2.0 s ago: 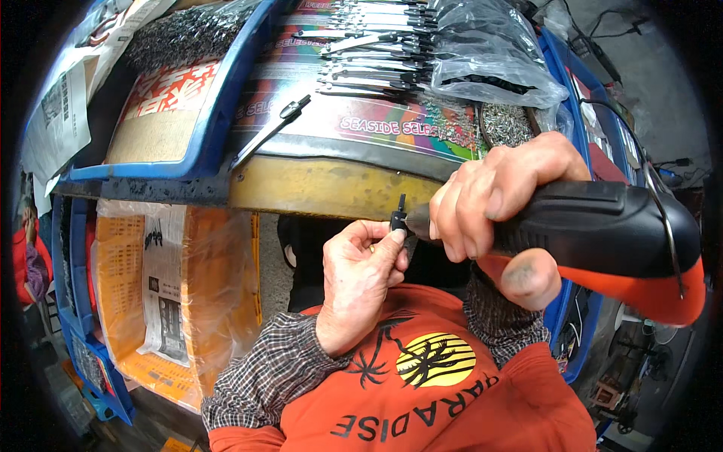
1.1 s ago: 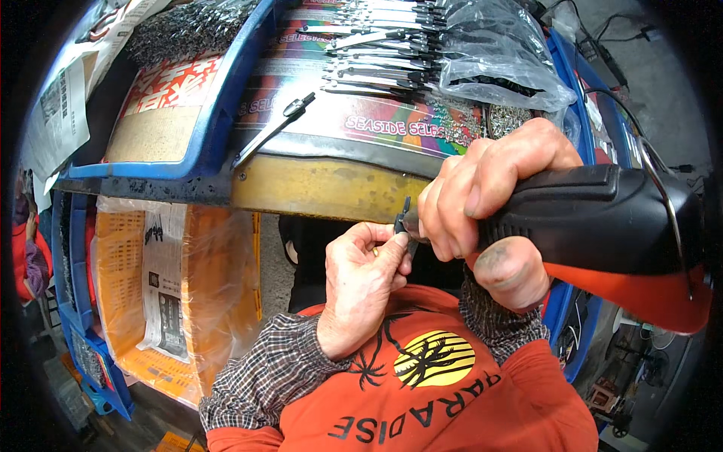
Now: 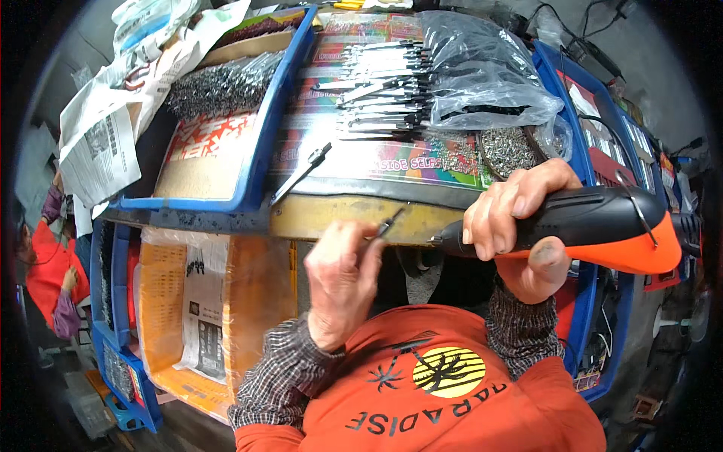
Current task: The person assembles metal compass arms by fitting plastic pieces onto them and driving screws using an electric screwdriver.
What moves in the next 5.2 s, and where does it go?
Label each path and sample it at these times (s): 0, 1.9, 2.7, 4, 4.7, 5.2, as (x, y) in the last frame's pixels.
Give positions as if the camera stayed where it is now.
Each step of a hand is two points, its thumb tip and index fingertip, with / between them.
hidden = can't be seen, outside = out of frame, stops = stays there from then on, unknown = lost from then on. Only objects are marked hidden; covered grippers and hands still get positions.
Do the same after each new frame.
black and orange electric screwdriver: (571, 226) (577, 172) (576, 158) (589, 168) (572, 165) (582, 165)
metal compass with black plastic head: (378, 233) hidden (310, 173) stops
metal compass with black plastic head: hidden (383, 91) (420, 188) (427, 188) stops
left hand: (376, 238)/(375, 230) (392, 90)/(388, 80) (420, 194)/(432, 183) (428, 192)/(440, 178) (429, 198)/(444, 187) (427, 200)/(440, 189)
right hand: (555, 251)/(524, 197) (541, 152)/(536, 140) (557, 138)/(551, 127) (583, 156)/(571, 140) (551, 141)/(535, 135) (590, 156)/(559, 139)

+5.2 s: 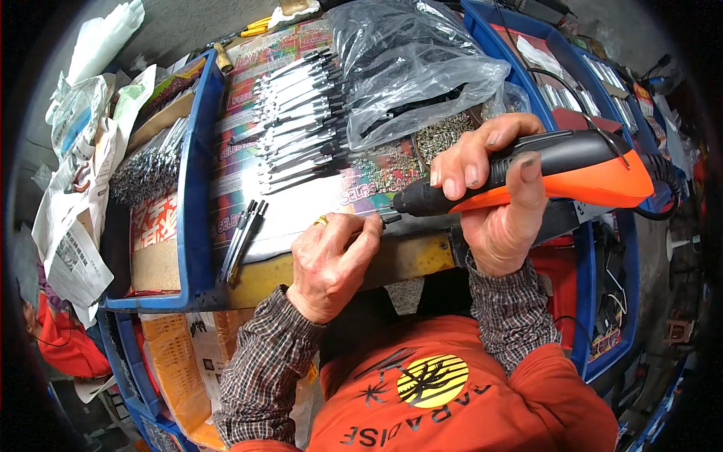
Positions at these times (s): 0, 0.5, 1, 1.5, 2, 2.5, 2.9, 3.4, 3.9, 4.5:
black and orange electric screwdriver: (533, 173) (543, 179) (542, 179) (545, 182) (547, 212) (491, 285) (457, 316) (438, 322) (418, 343) (421, 320)
metal compass with black plastic head: (367, 226) (366, 229) (366, 229) (366, 226) (347, 246) (343, 299) (360, 296) (366, 288) stops
left hand: (369, 233)/(377, 220) (368, 232)/(366, 231) (367, 231)/(377, 211) (369, 229)/(376, 217) (357, 252)/(350, 235) (348, 305)/(348, 291) (362, 296)/(365, 290) (368, 289)/(369, 289) stops
right hand: (540, 163)/(496, 138) (554, 175)/(514, 139) (554, 174)/(515, 143) (584, 172)/(522, 145) (589, 207)/(522, 168) (498, 316)/(444, 226) (446, 355)/(415, 258) (435, 367)/(407, 271) (373, 367)/(379, 278) (414, 376)/(386, 286)

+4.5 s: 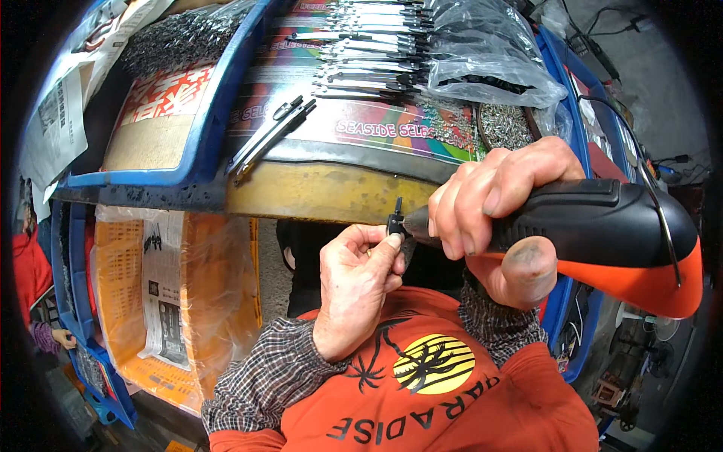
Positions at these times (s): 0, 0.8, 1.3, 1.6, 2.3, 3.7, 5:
black and orange electric screwdriver: (567, 229) (563, 247) (559, 238) (556, 225) (574, 248) (605, 202) (586, 167)
metal compass with black plastic head: (330, 36) (330, 36) (330, 36) (330, 36) (330, 36) (331, 21) (348, 101)
left hand: (398, 234)/(396, 236) (397, 234)/(395, 236) (398, 236)/(396, 240) (400, 237)/(398, 241) (393, 231)/(393, 234) (325, 32)/(324, 31) (360, 106)/(366, 90)
right hand: (553, 293)/(515, 199) (531, 351)/(506, 211) (489, 302)/(479, 188) (471, 272)/(473, 183) (475, 280)/(483, 186) (568, 208)/(551, 168) (553, 133)/(539, 120)

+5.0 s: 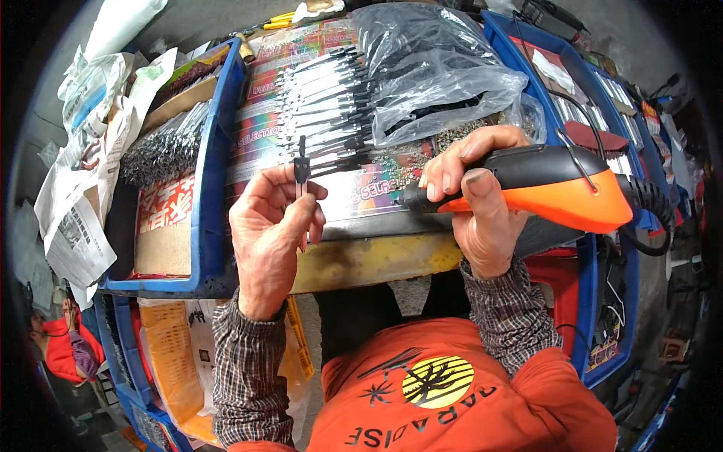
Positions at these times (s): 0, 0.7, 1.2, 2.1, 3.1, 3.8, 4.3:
black and orange electric screwdriver: (529, 186) (527, 169) (538, 165) hidden (558, 182) (557, 231) (501, 294)
metal compass with black plastic head: (302, 190) (342, 216) (379, 212) (388, 213) (391, 220) (368, 279) (331, 329)
left hand: (311, 193)/(313, 176) (354, 220)/(353, 203) (378, 224)/(384, 213) (379, 221)/(387, 205) (381, 223)/(389, 211) (362, 268)/(364, 247) (360, 299)/(363, 288)
right hand: (470, 173)/(470, 149) (486, 144)/(489, 132) (553, 141)/(508, 131) unknown

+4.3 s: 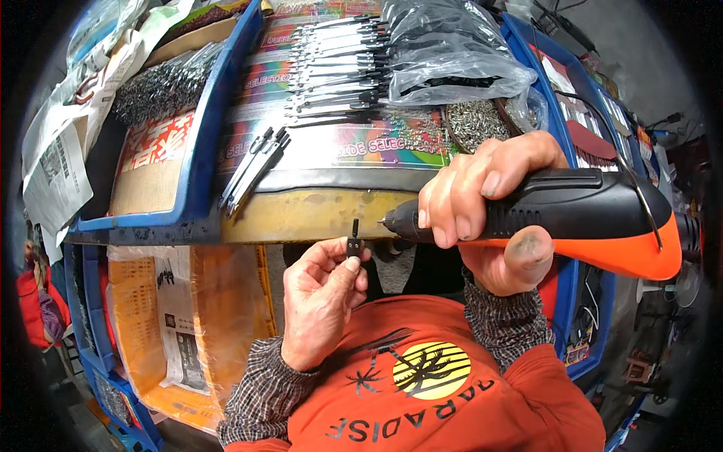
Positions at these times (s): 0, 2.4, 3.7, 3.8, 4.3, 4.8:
black and orange electric screwdriver: (548, 215) (486, 231) (485, 221) (488, 224) (518, 240) (568, 219)
metal compass with black plastic head: (354, 253) hidden (371, 244) (372, 244) (372, 245) (284, 183)
right hand: (550, 250)/(496, 168) (447, 295)/(425, 183) (467, 305)/(402, 210) (464, 310)/(404, 218) (425, 299)/(423, 202) (538, 251)/(509, 183)

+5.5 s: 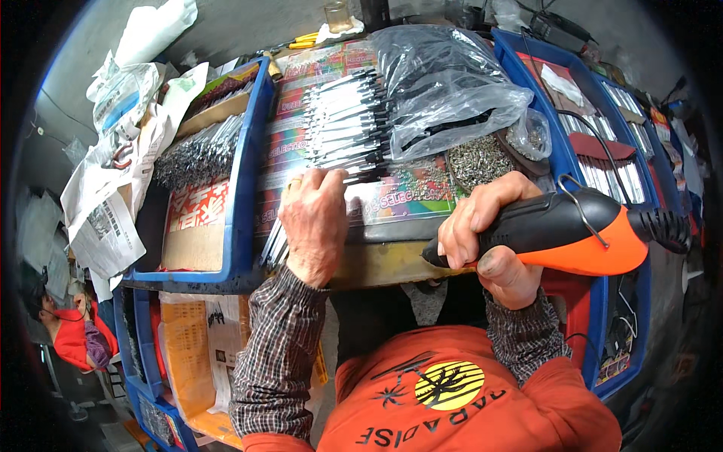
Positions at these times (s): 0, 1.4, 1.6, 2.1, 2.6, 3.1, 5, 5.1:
black and orange electric screwdriver: (548, 232) (553, 214) (553, 212) (539, 194) (516, 187) (520, 190) hidden hidden
metal compass with black plastic head: (348, 177) (364, 178) (365, 191) (352, 187) (345, 210) (384, 247) stops
metal compass with black plastic head: hidden (368, 189) (369, 202) (363, 214) stops
left hand: (335, 188)/(341, 175) (367, 188)/(363, 179) (369, 200)/(367, 192) (357, 196)/(355, 183) (356, 215)/(351, 195) (384, 256)/(390, 240) (384, 261)/(399, 244) (386, 263)/(399, 243)
right hand: (481, 266)/(483, 215) (482, 234)/(491, 193) (483, 231)/(490, 192) (463, 193)/(477, 167) (446, 190)/(455, 165) (514, 186)/(497, 160) unknown

